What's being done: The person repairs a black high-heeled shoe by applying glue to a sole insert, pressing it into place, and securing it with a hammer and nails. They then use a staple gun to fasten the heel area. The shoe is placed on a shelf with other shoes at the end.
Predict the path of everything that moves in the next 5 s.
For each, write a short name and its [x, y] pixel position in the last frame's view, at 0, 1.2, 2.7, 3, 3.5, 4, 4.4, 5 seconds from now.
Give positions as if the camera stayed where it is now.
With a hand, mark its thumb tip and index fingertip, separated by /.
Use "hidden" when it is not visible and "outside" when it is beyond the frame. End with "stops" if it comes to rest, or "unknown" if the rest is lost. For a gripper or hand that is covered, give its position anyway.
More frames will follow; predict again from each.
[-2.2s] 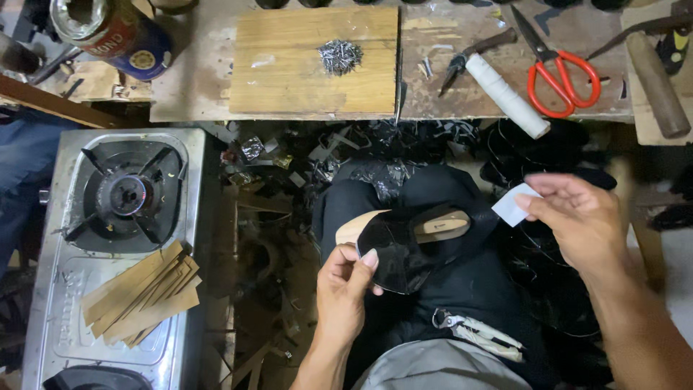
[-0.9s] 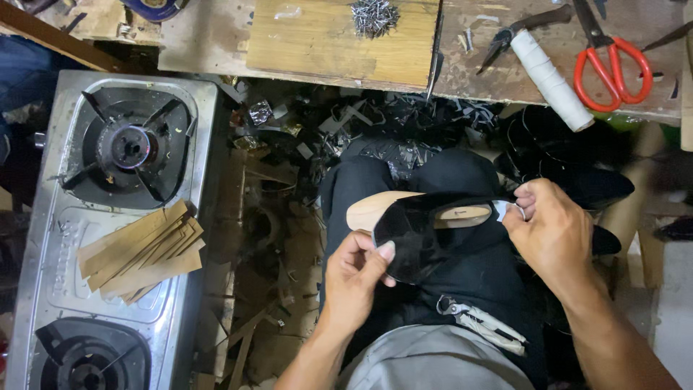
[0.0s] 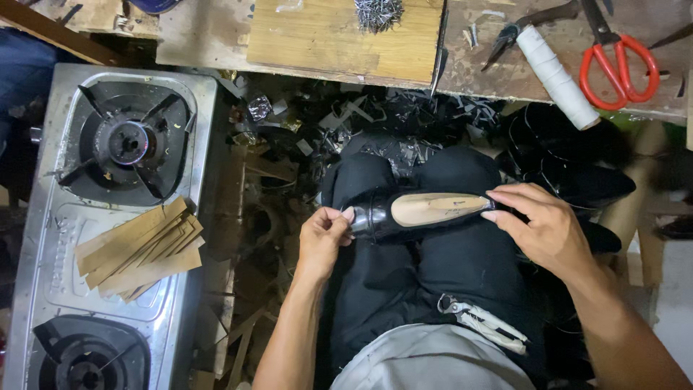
black shoe on a wooden last: [417, 213] [425, 228] [441, 255] [439, 255] [445, 225] [465, 209] [448, 265] [422, 277]
left hand: [350, 212]/[346, 222] [340, 233]/[336, 238] [359, 248]/[355, 253] [356, 250]/[353, 255] [374, 241]/[370, 249] [403, 251]/[399, 255] [444, 278]/[440, 228] [427, 282]/[429, 249]
right hand: [488, 218]/[491, 195] [502, 256]/[502, 214] [518, 288]/[514, 250] [527, 284]/[519, 247] [460, 269]/[467, 255] [439, 256]/[439, 239] [459, 269]/[466, 235] [431, 280]/[431, 254]

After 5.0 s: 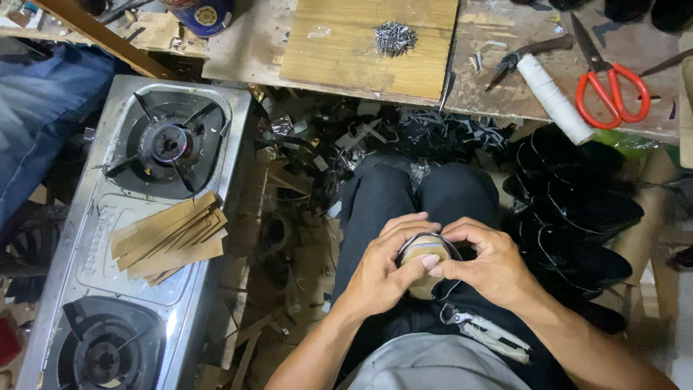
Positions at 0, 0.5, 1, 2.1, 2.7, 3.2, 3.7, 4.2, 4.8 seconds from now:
black shoe on a wooden last: [427, 262] [429, 254] [443, 255] [487, 284] [483, 279] [480, 258] [480, 254] [485, 250] [464, 266]
pincers with white-wrapped handles: [484, 330] [473, 325] [487, 306] [563, 322] [572, 315] [522, 276] [512, 266] [513, 261] [504, 260]
left hand: [431, 262]/[433, 234] [429, 243]/[427, 220] [446, 240]/[440, 216] [512, 304]/[514, 274] [511, 308]/[519, 275] [488, 262]/[492, 232] [479, 254]/[494, 222] [483, 248]/[498, 222] [474, 232]/[483, 225]
right hand: [435, 268]/[436, 245] [466, 332]/[474, 295] [499, 323]/[491, 285] [585, 331]/[583, 339] [571, 316]/[590, 332] [513, 283]/[525, 291] [506, 275]/[513, 277] [506, 272]/[517, 280] [505, 275]/[510, 283]

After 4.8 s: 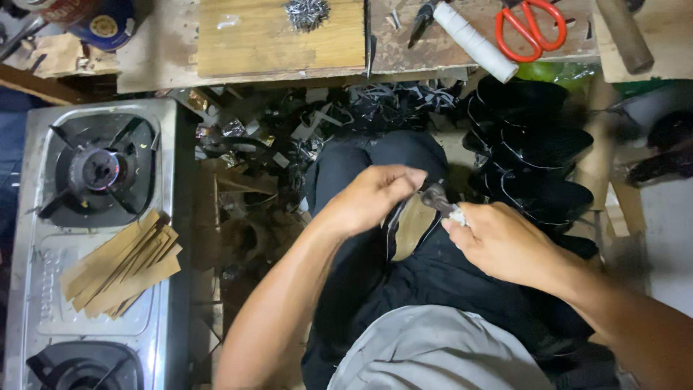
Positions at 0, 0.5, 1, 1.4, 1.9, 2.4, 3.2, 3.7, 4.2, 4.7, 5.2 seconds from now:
black shoe on a wooden last: [412, 225] [396, 224] [395, 230] [388, 228] [379, 217] [373, 216] [372, 209] [364, 205] [369, 209] [376, 221] [371, 223]
pincers with white-wrapped handles: [449, 210] [426, 206] [431, 214] [422, 205] [445, 214] [429, 253] [432, 283] stops
left hand: [413, 189]/[423, 180] [398, 186]/[399, 180] [395, 201]/[396, 180] [380, 202]/[386, 174] [366, 200]/[372, 167] [356, 200]/[364, 169] [355, 181]/[359, 165] [348, 179]/[353, 161] [354, 180]/[358, 160] [366, 185]/[367, 164] [364, 183]/[364, 169]
right hand: [446, 223]/[456, 230] [420, 220]/[438, 227] [421, 227]/[437, 237] [411, 214]/[421, 222] [421, 222]/[419, 210] [414, 264]/[427, 256] [313, 12]/[310, 4] outside [368, 152]/[368, 155] [386, 174]/[388, 171] [381, 175]/[382, 170]

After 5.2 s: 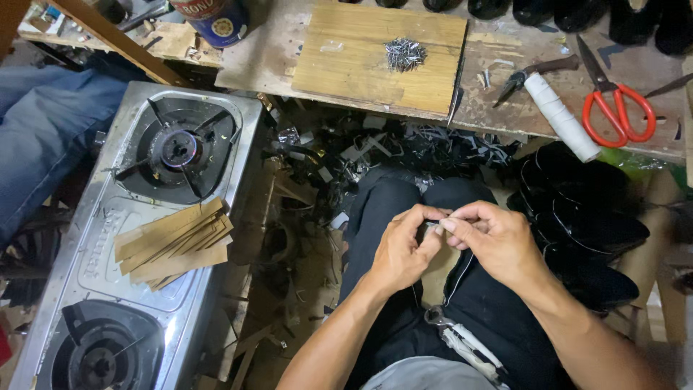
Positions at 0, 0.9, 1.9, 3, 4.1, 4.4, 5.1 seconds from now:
black shoe on a wooden last: [439, 269] [446, 266] [448, 273] [438, 259] [430, 303] [452, 315] [457, 338]
hammer with white-wrapped handle: [556, 110] [549, 112] [504, 267] [556, 117] stops
left hand: [440, 228]/[442, 215] [444, 228]/[443, 223] [446, 232]/[443, 224] [403, 224]/[396, 178] [397, 278]/[411, 259] [419, 288]/[441, 280] [413, 313]/[412, 316]
right hand: [452, 223]/[451, 218] [548, 113]/[558, 84] [512, 293]/[518, 265] [485, 256]/[462, 247] [498, 329]/[491, 310] [490, 301]/[477, 287] [506, 324]/[500, 320]

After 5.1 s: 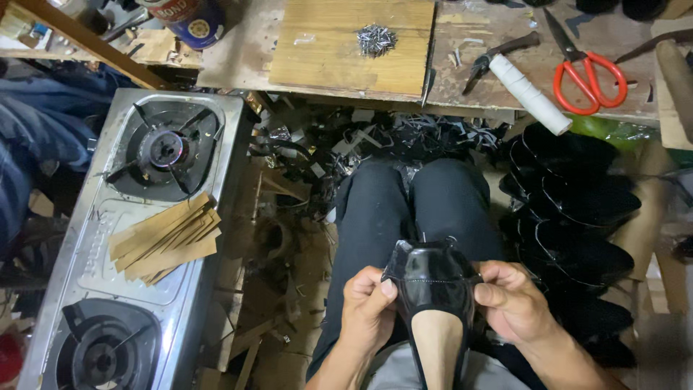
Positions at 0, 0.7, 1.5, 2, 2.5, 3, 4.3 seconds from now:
black shoe on a wooden last: [433, 305] [441, 298] [423, 207] [423, 211] [418, 216] [420, 203] [423, 209]
pincers with white-wrapped handles: hidden hidden [475, 336] [493, 224] [488, 216] [477, 199] [485, 211]
left hand: [390, 285]/[390, 289] [395, 275]/[467, 272] [452, 230]/[439, 201] [452, 232]/[441, 204] [447, 231]/[439, 209] [452, 224]/[445, 197] [453, 228]/[446, 204]
right hand: [480, 289]/[475, 286] [478, 270]/[463, 257] [497, 358]/[471, 318] [497, 244]/[484, 231] [473, 209]/[477, 220] [474, 216]/[480, 208] [482, 223]/[484, 227]

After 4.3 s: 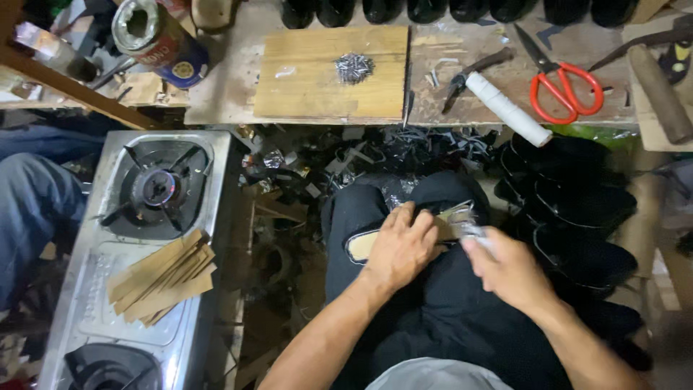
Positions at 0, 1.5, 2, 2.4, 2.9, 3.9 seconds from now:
black shoe on a wooden last: [412, 233] [420, 246] [409, 211] [413, 204] [408, 205] [416, 236]
pincers with white-wrapped handles: [472, 232] [419, 316] [392, 262] [399, 256] [402, 263] [497, 216]
left hand: [443, 251]/[433, 227] [376, 297]/[376, 284] [366, 251]/[359, 237] [369, 246]/[366, 228] [373, 238]/[371, 215] [350, 275]/[356, 242]
right hand: [471, 244]/[473, 247] [414, 328]/[410, 299] [391, 269]/[394, 254] [403, 269]/[410, 266] [406, 273]/[405, 256] [485, 202]/[475, 205]

